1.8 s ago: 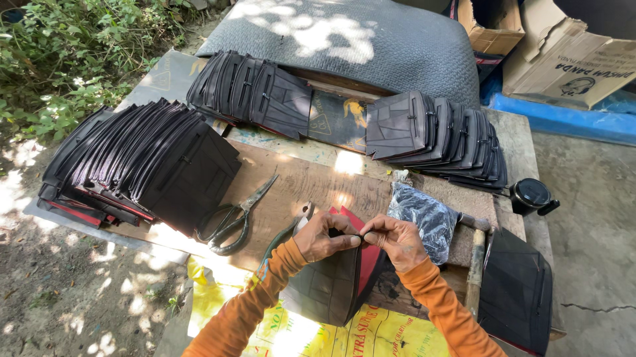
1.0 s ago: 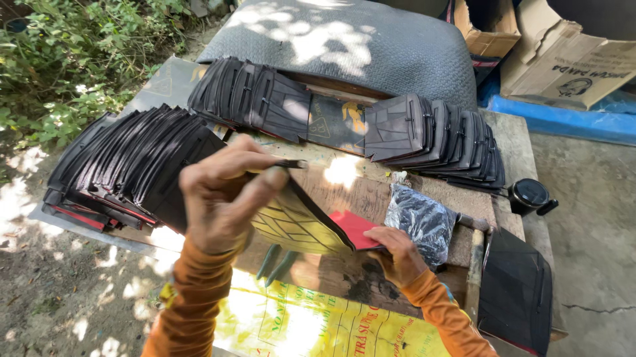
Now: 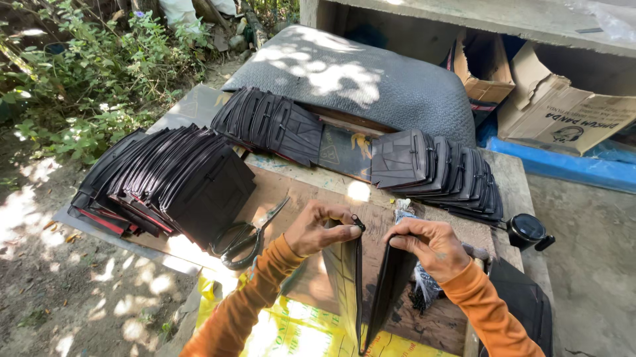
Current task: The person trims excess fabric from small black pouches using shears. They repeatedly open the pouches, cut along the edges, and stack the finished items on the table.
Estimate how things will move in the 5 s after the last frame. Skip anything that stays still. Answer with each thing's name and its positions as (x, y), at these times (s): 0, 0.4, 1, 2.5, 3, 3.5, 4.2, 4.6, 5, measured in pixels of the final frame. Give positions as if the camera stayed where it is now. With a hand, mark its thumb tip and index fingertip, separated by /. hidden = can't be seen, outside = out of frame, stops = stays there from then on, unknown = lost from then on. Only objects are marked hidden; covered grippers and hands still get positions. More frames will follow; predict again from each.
black zippered pouch with red lining: (364, 286) (357, 286) (358, 296) (357, 295) (357, 297) stops
left hand: (356, 233)/(347, 235) (366, 239)/(363, 235) (368, 252)/(368, 245) (368, 251)/(370, 245) (370, 252)/(371, 246) (371, 254)/(373, 248) (369, 253)/(374, 244) (370, 251)/(373, 246) (370, 254)/(370, 250)
right hand: (393, 245)/(389, 242) (385, 244)/(383, 233) (385, 257)/(389, 234) (386, 257)/(384, 230) (386, 259)/(384, 230) (386, 257)/(378, 245) stops

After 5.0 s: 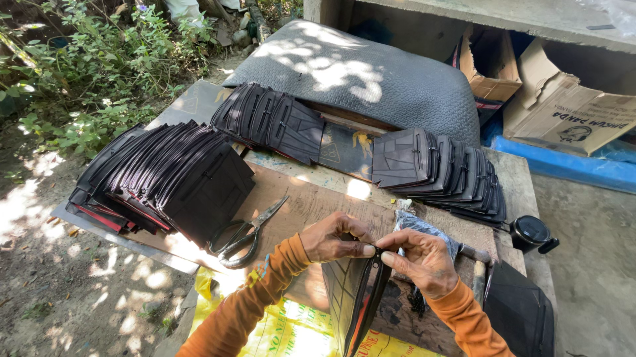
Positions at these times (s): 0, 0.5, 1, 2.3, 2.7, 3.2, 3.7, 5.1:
black zippered pouch with red lining: (354, 300) (353, 299) (352, 297) (354, 294) (354, 294) (354, 294) (355, 290) (356, 288)
left hand: (371, 255)/(371, 251) (371, 253)/(373, 249) (372, 251)/(376, 246) (369, 248)/(377, 241) (369, 248)/(375, 243) (370, 247)/(377, 242) (373, 241)/(373, 241) (370, 235)/(370, 238)
right hand: (387, 258)/(382, 244) (387, 255)/(382, 243) (388, 253)/(383, 241) (388, 251)/(385, 240) (387, 250)/(384, 241) (387, 250)/(385, 240) (385, 245)/(384, 238) (398, 237)/(398, 230)

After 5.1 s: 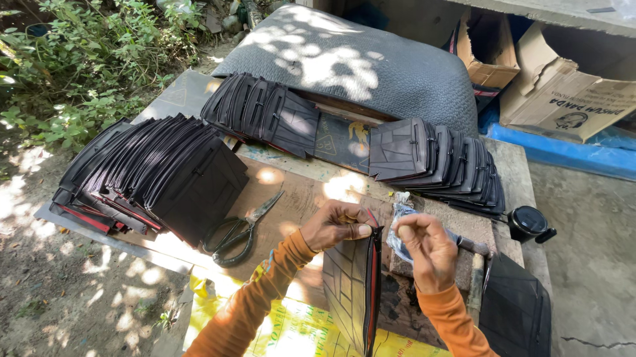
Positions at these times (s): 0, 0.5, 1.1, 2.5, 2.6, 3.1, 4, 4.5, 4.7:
black zippered pouch with red lining: (355, 286) (355, 288) (360, 277) (357, 219) (359, 220) (356, 218) (356, 244) (362, 270) (368, 256)
left hand: (369, 231)/(368, 234) (370, 230)/(372, 233) (371, 217)/(371, 223) (364, 144)/(357, 158) (364, 146)/(358, 160) (359, 147)/(355, 158) (353, 161)/(357, 178) (374, 204)/(355, 209) (372, 201)/(358, 212)
right hand: (397, 233)/(398, 226) (382, 247)/(384, 235) (385, 248)/(387, 247) (375, 269)/(378, 269) (374, 271)/(377, 270) (373, 277)/(375, 277) (374, 312)/(378, 309) (393, 268)/(395, 270) (403, 255)/(403, 255)

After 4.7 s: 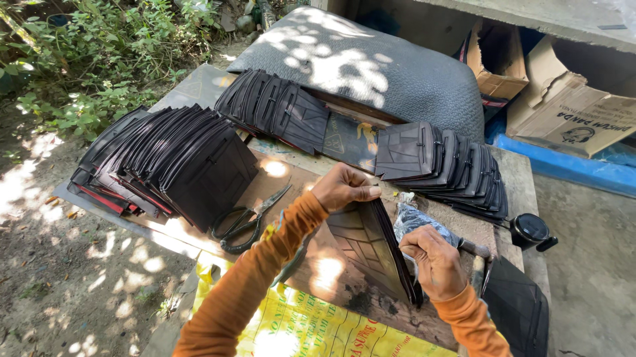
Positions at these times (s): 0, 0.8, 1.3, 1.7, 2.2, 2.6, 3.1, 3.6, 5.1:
black zippered pouch with red lining: (373, 245) (383, 236) (358, 240) (369, 252) (374, 266) (378, 265) (379, 264) (387, 273) (384, 268)
left hand: (379, 192)/(365, 202) (371, 205)/(378, 212) (388, 221)/(386, 223) (386, 220)/(386, 221) (381, 241)/(379, 243) (380, 245)/(380, 244) (398, 247)/(395, 246) (408, 250)/(405, 251) (400, 249)/(395, 245)
right hand: (407, 244)/(407, 244) (385, 239)/(402, 213) (392, 235)/(399, 217) (402, 233)/(400, 223) (392, 252)/(394, 250) (397, 245)/(394, 234) (408, 236)/(408, 244) (409, 238)/(413, 241) (411, 231)/(411, 233)

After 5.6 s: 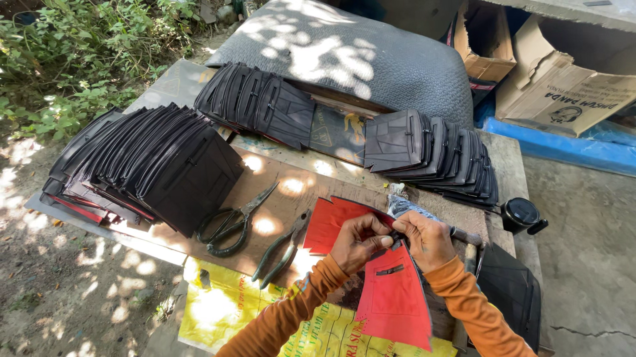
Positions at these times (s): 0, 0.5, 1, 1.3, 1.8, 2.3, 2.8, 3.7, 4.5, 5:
black zippered pouch with red lining: (376, 260) (371, 255) (367, 248) (366, 246) (362, 248) (380, 256) (380, 249) (380, 257) (379, 281) (345, 252)
left hand: (389, 240)/(384, 237) (392, 227)/(383, 224) (394, 224)/(393, 219) (395, 228)/(397, 221) (389, 238)/(395, 234) (359, 244)/(359, 235) (341, 241)/(356, 232) (344, 256)/(359, 243) (358, 279)/(353, 273) (352, 300)/(353, 288)
right hand: (402, 221)/(400, 222) (408, 231)/(401, 219) (407, 232)/(400, 218) (404, 230)/(400, 219) (400, 227)/(399, 220) (402, 234)/(406, 224) (401, 246)/(405, 234) (404, 253)/(407, 242) (394, 275)/(394, 266) (419, 275)/(408, 257)

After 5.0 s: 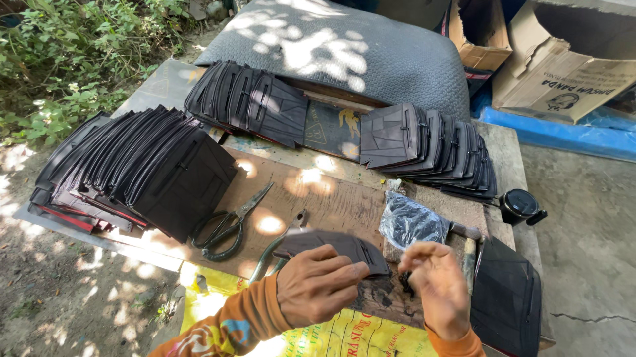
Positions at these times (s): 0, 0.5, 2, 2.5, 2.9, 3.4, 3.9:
black zippered pouch with red lining: (338, 252) (351, 221) (414, 184) (421, 167) (423, 161) (414, 163) (407, 169)
green-handled pliers: (275, 248) (275, 248) (287, 236) (297, 247) (336, 280) (347, 276) (350, 274)
left hand: (346, 300)/(347, 288) (335, 299)/(344, 282) (302, 254)/(284, 233) (305, 272)/(299, 273) (340, 315)/(344, 298) (348, 311)/(349, 289) (352, 309)/(338, 292)
right hand: (414, 271)/(403, 253) (383, 251)/(372, 234) (398, 237)/(406, 235) (403, 230)/(401, 229) (404, 227)/(403, 229) (396, 229)/(391, 227) (399, 233)/(386, 225)

